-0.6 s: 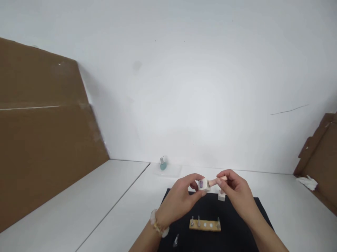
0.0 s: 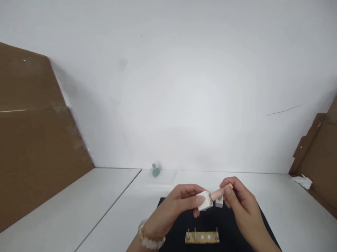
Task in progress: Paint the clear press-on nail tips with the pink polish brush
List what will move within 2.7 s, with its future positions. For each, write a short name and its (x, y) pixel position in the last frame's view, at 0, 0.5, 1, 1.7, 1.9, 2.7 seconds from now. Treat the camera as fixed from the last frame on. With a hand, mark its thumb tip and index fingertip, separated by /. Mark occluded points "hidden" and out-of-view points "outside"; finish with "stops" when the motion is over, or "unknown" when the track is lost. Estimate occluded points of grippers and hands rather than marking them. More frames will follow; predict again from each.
left hand: (208, 197)/(212, 198) (208, 188)/(208, 203) (211, 201)/(210, 192) (210, 199)/(211, 204) (211, 198)/(210, 200) (209, 206)/(208, 194)

